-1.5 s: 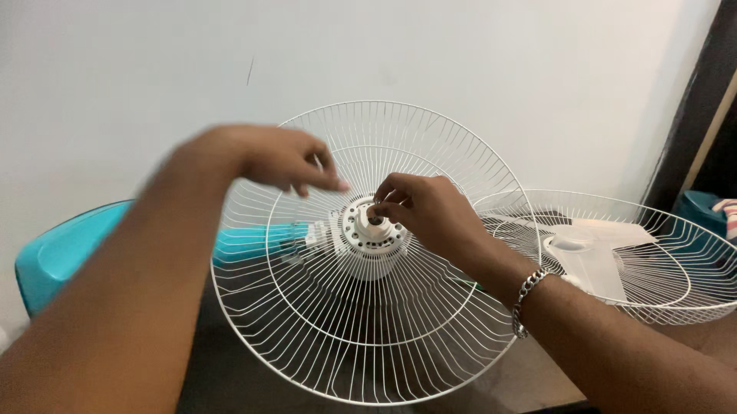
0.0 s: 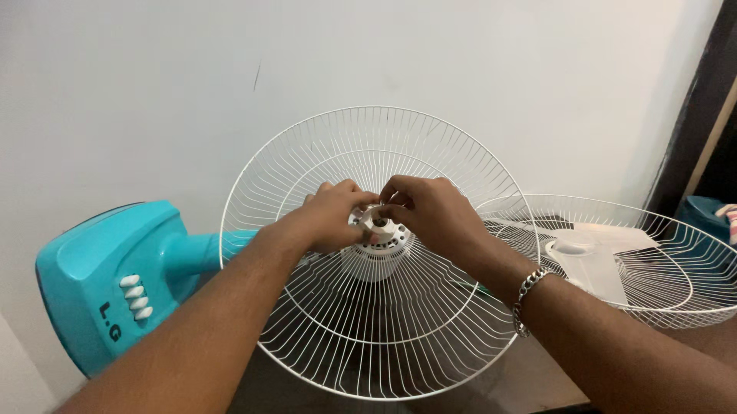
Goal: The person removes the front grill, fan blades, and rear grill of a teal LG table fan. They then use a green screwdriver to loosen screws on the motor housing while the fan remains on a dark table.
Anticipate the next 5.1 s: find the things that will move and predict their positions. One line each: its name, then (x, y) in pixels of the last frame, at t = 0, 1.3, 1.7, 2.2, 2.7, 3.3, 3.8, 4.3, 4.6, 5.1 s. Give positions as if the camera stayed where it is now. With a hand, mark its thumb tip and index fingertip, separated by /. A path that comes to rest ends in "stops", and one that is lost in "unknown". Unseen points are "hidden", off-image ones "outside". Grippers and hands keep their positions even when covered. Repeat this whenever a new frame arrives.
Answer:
white plastic locking nut: (378, 227) (377, 220) (378, 226) (380, 218) (380, 224) (380, 220) (380, 219) (378, 216) stops
left hand: (382, 242)/(376, 198) (406, 238)/(353, 240) (376, 251)/(386, 201) (396, 249)/(357, 226) (384, 255)/(380, 195) (397, 242)/(363, 217) (385, 253)/(360, 226) (396, 239)/(370, 208) (402, 226)/(357, 230) (377, 245)/(385, 195)
right hand: (386, 210)/(385, 202) (387, 216)/(390, 211) (385, 215)/(391, 208) (388, 215)/(390, 202) (384, 213)/(381, 205) (384, 205)/(383, 203) (383, 202)/(384, 196) (382, 202)/(384, 191) (376, 202)/(402, 184) (379, 197)/(400, 180)

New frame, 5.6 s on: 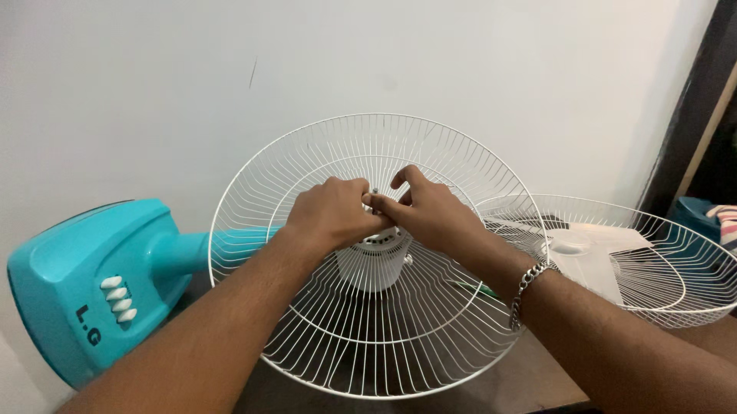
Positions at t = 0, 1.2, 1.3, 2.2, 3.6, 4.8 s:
white wire rear grill: (375, 237) (372, 228) (371, 228) (366, 219) (583, 137) (580, 238)
white plastic locking nut: hidden (521, 173) (524, 213) hidden (537, 276) (537, 276)
left hand: (395, 222)/(356, 216) (380, 211)/(379, 204) (379, 210)/(377, 205) (230, 189)/(244, 165) (292, 270)/(269, 230) (298, 263)/(276, 223)
right hand: (374, 199)/(397, 189) (527, 169)/(528, 180) (531, 201)/(531, 209) (501, 206)/(470, 213) (724, 187)/(694, 192) (680, 232)/(701, 225)

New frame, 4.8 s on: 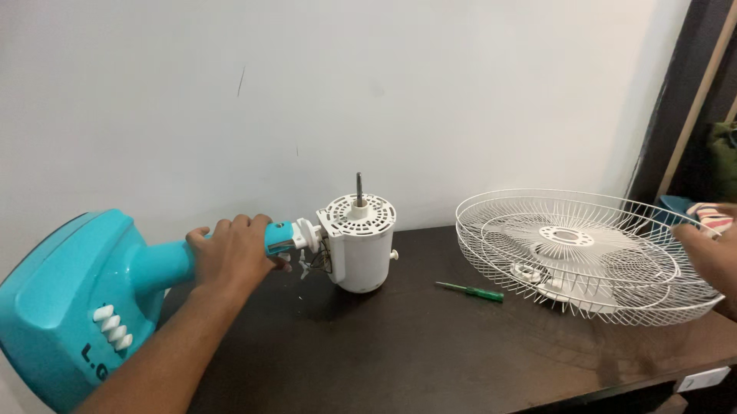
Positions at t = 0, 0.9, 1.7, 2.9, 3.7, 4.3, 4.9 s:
teal table fan body with white motor: (176, 262) (191, 257) (198, 292) (194, 299) (193, 299) (210, 302) (206, 295)
green screwdriver: (473, 292) (473, 292) (473, 292) (473, 303) (451, 232) (468, 245) (461, 239)
left hand: (289, 270)/(266, 230) (296, 279)/(290, 240) (335, 337)/(313, 268) (368, 323)/(341, 253) (371, 309)/(356, 222) (381, 310)/(364, 224) (392, 307)/(382, 226)
right hand: (666, 235)/(686, 229) (418, 235)/(394, 255) (401, 312)/(409, 313) (466, 293)/(469, 293) (452, 228)/(450, 226) (478, 230)/(464, 235) (470, 227)/(461, 230)

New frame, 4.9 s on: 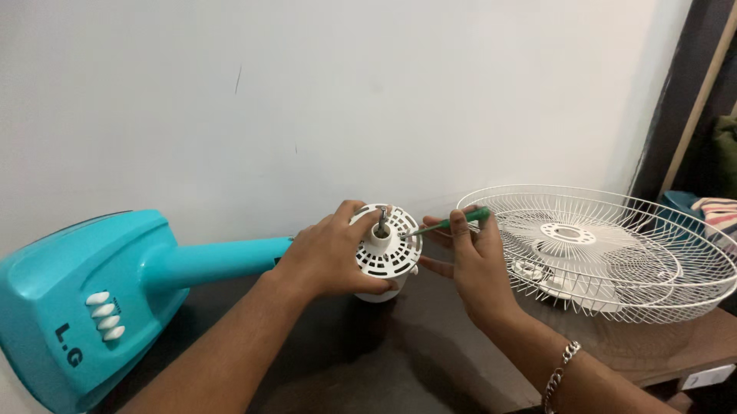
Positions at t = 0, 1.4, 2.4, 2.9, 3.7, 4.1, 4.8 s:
green screwdriver: (451, 222) (429, 215) (420, 214) (412, 220) (410, 216) stops
right hand: (461, 211)/(453, 215) (426, 223)/(434, 208) (423, 208)/(420, 185) (418, 221)/(406, 193) (415, 213)/(405, 191) (417, 215)/(403, 190) (408, 223)/(401, 199)

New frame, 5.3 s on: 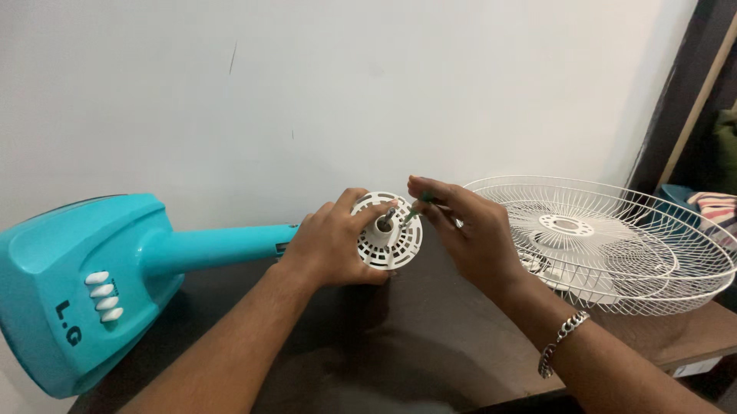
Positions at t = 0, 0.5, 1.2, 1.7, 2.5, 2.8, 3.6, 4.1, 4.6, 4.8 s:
green screwdriver: (416, 208) (417, 208) (413, 210) (413, 209) (418, 209) (421, 207) (422, 206) (428, 203) (465, 179) (433, 205)
left hand: (383, 281)/(390, 207) (385, 279)/(385, 207) (383, 280)/(385, 206) (392, 280)/(367, 183) (383, 278)/(365, 187) stops
right hand: (421, 210)/(415, 183) (424, 206)/(417, 178) (416, 214)/(408, 189) (416, 212)/(412, 187) (422, 212)/(420, 189) (423, 205)/(419, 178) (420, 206)/(418, 184) (421, 202)/(423, 172) (432, 184)/(433, 174) (411, 224)/(411, 210)

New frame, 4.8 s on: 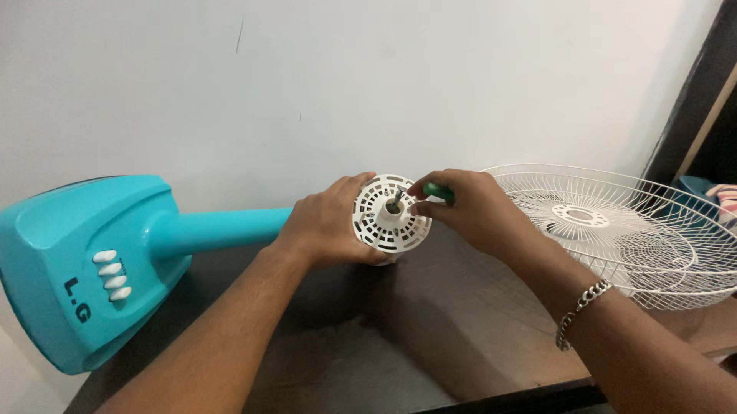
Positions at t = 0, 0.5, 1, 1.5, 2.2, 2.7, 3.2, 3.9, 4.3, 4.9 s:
green screwdriver: (439, 192) (421, 192) (420, 196) (424, 191) (427, 187) (424, 190) (463, 146) (457, 185) (451, 190) (440, 187)
right hand: (416, 211)/(416, 198) (410, 211)/(413, 202) (410, 207)/(410, 196) (413, 215)/(413, 204) (413, 217)/(415, 205) (417, 221)/(414, 209) (438, 152)/(432, 156) (446, 197)/(443, 186) (439, 202)/(440, 192) (428, 201)/(442, 171)

